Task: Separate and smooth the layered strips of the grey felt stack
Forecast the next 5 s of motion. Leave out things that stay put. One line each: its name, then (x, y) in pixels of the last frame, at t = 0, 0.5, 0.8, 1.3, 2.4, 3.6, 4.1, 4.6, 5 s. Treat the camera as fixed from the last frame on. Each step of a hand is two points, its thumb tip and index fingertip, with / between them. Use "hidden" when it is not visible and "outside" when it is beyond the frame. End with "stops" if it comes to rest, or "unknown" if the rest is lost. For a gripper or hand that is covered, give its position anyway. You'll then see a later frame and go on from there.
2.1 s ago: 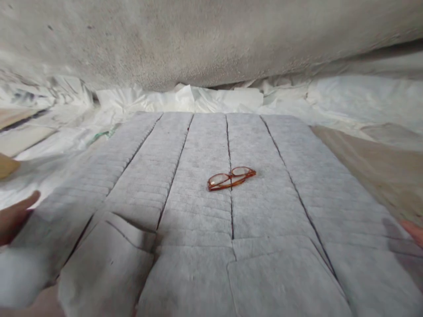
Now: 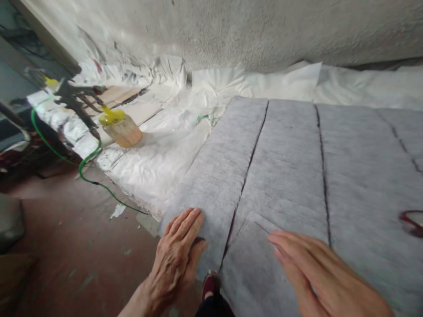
grey felt piece: (261, 273) (261, 273) (261, 273) (261, 273) (261, 273) (267, 280) (273, 287) (268, 283) (270, 281)
left hand: (201, 239)/(205, 216) (197, 242)/(203, 218) (194, 242)/(202, 221) (194, 246)/(202, 221) (195, 228)/(197, 203) (244, 251)/(245, 219) (239, 229)/(229, 239) (236, 223)/(229, 233) (239, 227)/(234, 220)

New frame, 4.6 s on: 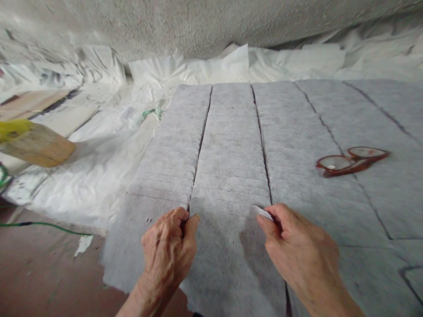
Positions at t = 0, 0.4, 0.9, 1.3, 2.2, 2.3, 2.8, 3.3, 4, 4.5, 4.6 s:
grey felt piece: (231, 262) (230, 261) (239, 269) (240, 273) (239, 271) (238, 270) (234, 272) stops
grey felt piece: (360, 282) (360, 282) (360, 282) (360, 282) (360, 282) (360, 282) (360, 282) (360, 282) (360, 282) (390, 303) (389, 299)
left hand: (191, 215)/(185, 229) (192, 219)/(185, 214) (223, 263)/(221, 231) (222, 262)/(221, 229) (235, 269)/(228, 232) (234, 269)/(228, 232) (231, 267)/(228, 233) (225, 261)/(232, 231) (234, 262)/(236, 232) (240, 262)/(245, 231) (239, 262)/(246, 231)
right hand: (271, 212)/(268, 219) (270, 211)/(269, 218) (256, 225)/(257, 210) (254, 223)/(253, 229) (252, 216)/(257, 230) (252, 215)/(255, 228) (283, 273)/(265, 240) (314, 287)/(290, 252) (355, 242)/(342, 232) (333, 227)/(346, 237) (333, 225)/(349, 236)

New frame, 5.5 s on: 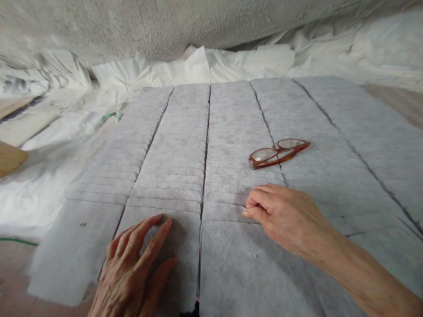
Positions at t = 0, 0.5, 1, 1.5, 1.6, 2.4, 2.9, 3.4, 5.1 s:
grey felt piece: (254, 269) (258, 276) (258, 276) (254, 276) (254, 277) (252, 273) (257, 283) stops
layered grey felt pieces: (387, 260) (387, 260) (387, 260) (387, 260) (387, 260) (387, 260) (387, 260) (387, 260) (413, 296)
left hand: (164, 256)/(170, 224) (217, 272)/(221, 235) (209, 265)/(221, 237) (209, 230)/(208, 226) (208, 226)/(206, 229) (208, 218)/(208, 215) (243, 287)/(253, 253) (247, 289)/(258, 253) (262, 286)/(262, 252)
right hand: (248, 206)/(256, 214) (294, 205)/(286, 209) (292, 237)/(282, 228) (290, 225)/(290, 238) (290, 225)/(293, 239) (295, 221)/(294, 238) (323, 238)/(312, 233) (321, 286)/(282, 246) outside

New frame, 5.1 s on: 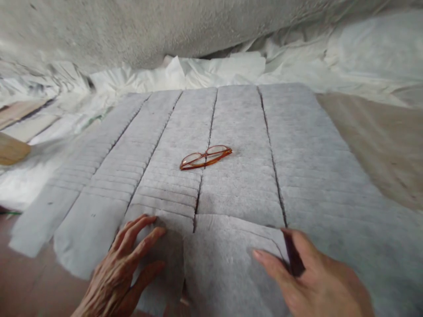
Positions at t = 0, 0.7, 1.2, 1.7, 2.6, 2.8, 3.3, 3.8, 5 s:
layered grey felt pieces: (235, 269) (240, 263) (243, 259) (238, 262) (239, 259) (237, 260) (239, 263) (238, 263) (240, 269)
left hand: (156, 256)/(164, 232) (156, 256)/(163, 233) (156, 258)/(163, 233) (155, 256)/(162, 233) (205, 213)/(203, 200) (204, 213)/(202, 209) (204, 209)/(199, 217) (202, 207)/(200, 214) (201, 220)/(197, 230)

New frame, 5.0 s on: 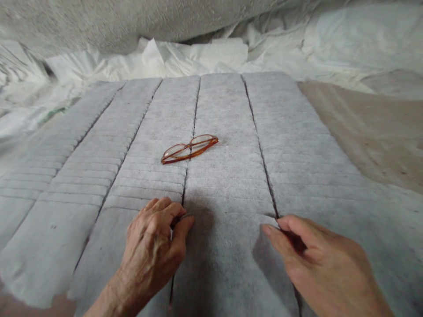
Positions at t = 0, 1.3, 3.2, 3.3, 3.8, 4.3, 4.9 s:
layered grey felt pieces: (231, 264) (227, 251) stops
left hand: (187, 217)/(183, 229) (250, 291)/(235, 233) (186, 269)/(176, 228) (186, 269)/(176, 228) (188, 265)/(177, 227) (185, 263)/(185, 231) (192, 207)/(193, 187)
right hand: (275, 225)/(281, 243) (272, 243)/(263, 214) (253, 236)/(246, 217) (253, 222)/(247, 204) (234, 234)/(223, 221) (254, 215)/(248, 195) (252, 201)/(250, 184)

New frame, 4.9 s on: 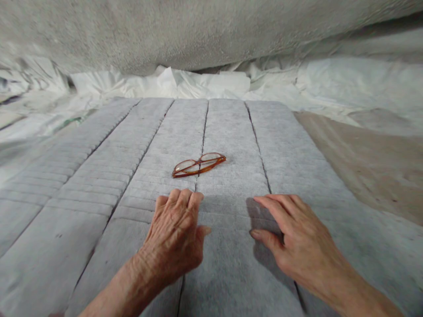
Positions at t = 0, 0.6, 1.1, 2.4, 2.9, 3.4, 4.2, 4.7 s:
layered grey felt pieces: (235, 269) (235, 273) (235, 273) (225, 286) stops
left hand: (200, 222)/(203, 202) (198, 223)/(195, 226) (194, 220)/(193, 229) (185, 298)/(181, 251) (195, 309)/(182, 248) (174, 297)/(172, 249) outside/(215, 269) outside/(266, 276)
right hand: (259, 220)/(257, 203) (266, 224)/(276, 229) (272, 221)/(281, 238) (237, 302)/(231, 262) unknown

